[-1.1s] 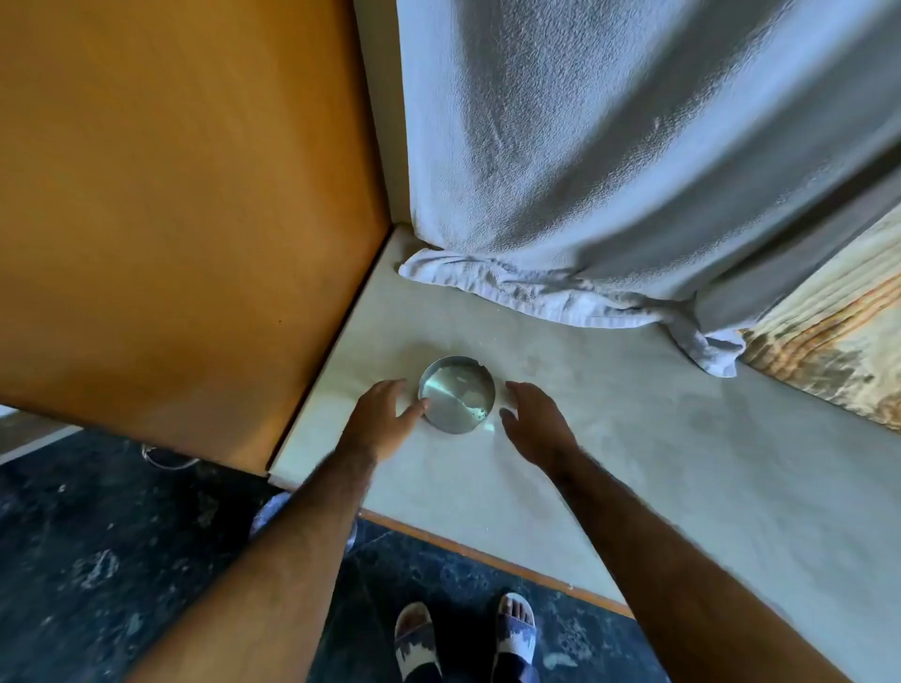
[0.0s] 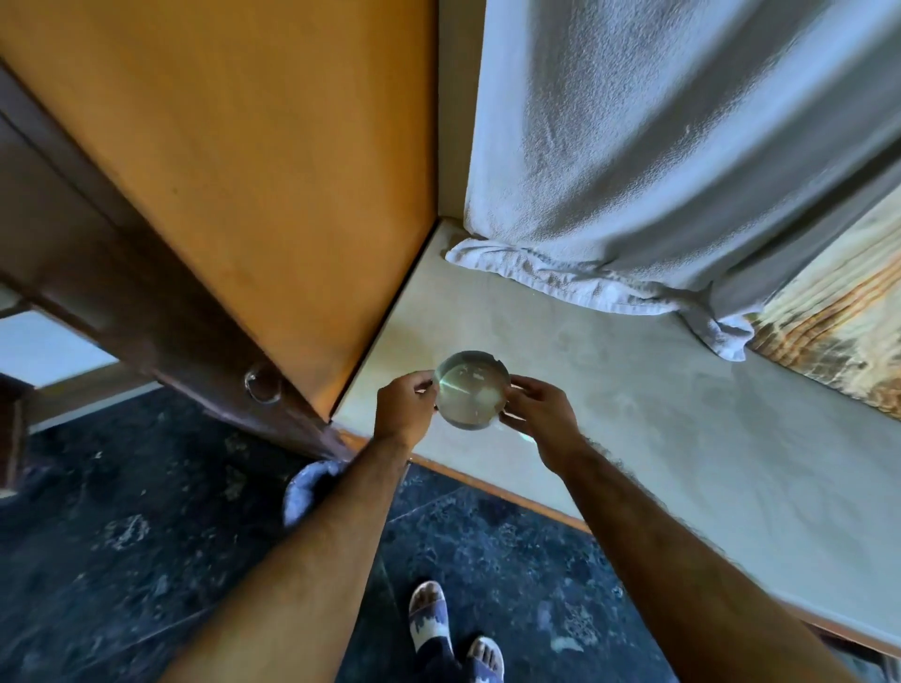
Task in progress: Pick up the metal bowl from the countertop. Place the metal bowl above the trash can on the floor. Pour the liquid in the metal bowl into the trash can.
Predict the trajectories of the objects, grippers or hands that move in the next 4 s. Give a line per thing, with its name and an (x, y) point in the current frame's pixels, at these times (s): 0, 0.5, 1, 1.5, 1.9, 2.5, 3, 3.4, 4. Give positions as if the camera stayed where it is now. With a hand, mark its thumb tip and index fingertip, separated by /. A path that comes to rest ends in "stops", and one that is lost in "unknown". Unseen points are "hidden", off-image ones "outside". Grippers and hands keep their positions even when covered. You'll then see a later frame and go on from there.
round metal bowl: (470, 390) (386, 475) (248, 510) (269, 496) (310, 500) (304, 485) (305, 490) (301, 496) (282, 503)
left hand: (434, 387)/(432, 376) (347, 499)/(347, 482) (222, 554)/(219, 516) (242, 520)/(237, 495) (303, 493)/(296, 498) (290, 481)/(288, 493) (290, 487)/(287, 496) (289, 509)/(281, 488) (254, 513)/(255, 508)
right hand: (505, 389)/(502, 381) (419, 468)/(418, 457) (279, 504)/(272, 487) (304, 509)/(304, 477) (326, 492)/(330, 504) (326, 478)/(325, 486) (326, 483)/(328, 485) (323, 475)/(326, 484) (310, 495)/(305, 488)

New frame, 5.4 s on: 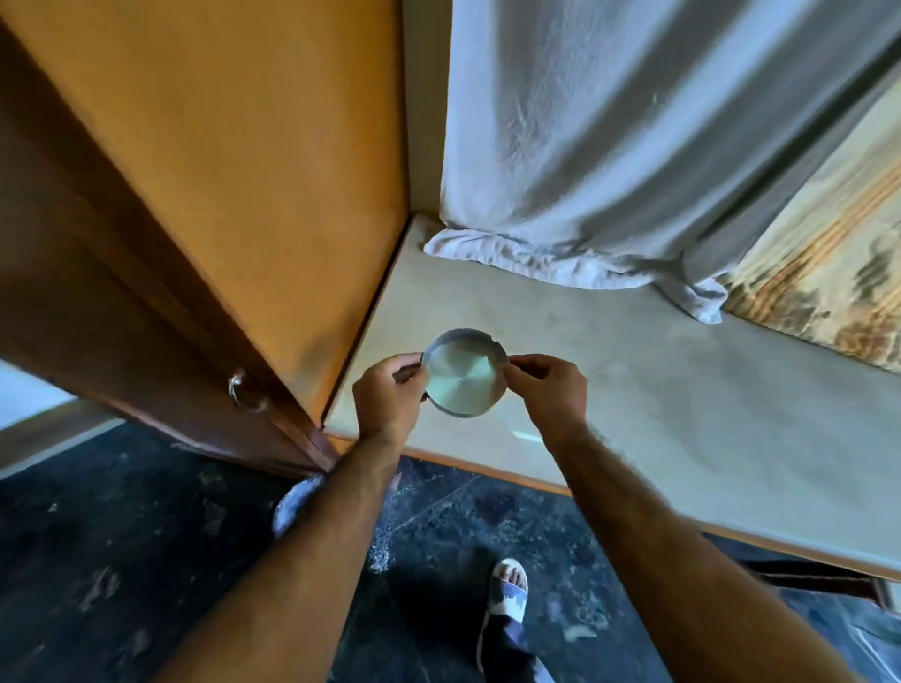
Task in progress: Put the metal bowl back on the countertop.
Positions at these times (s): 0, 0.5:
round metal bowl: (465, 373) (516, 350)
left hand: (427, 371)/(423, 360) (485, 356)/(480, 346)
right hand: (501, 366)/(503, 365) (546, 340)/(545, 340)

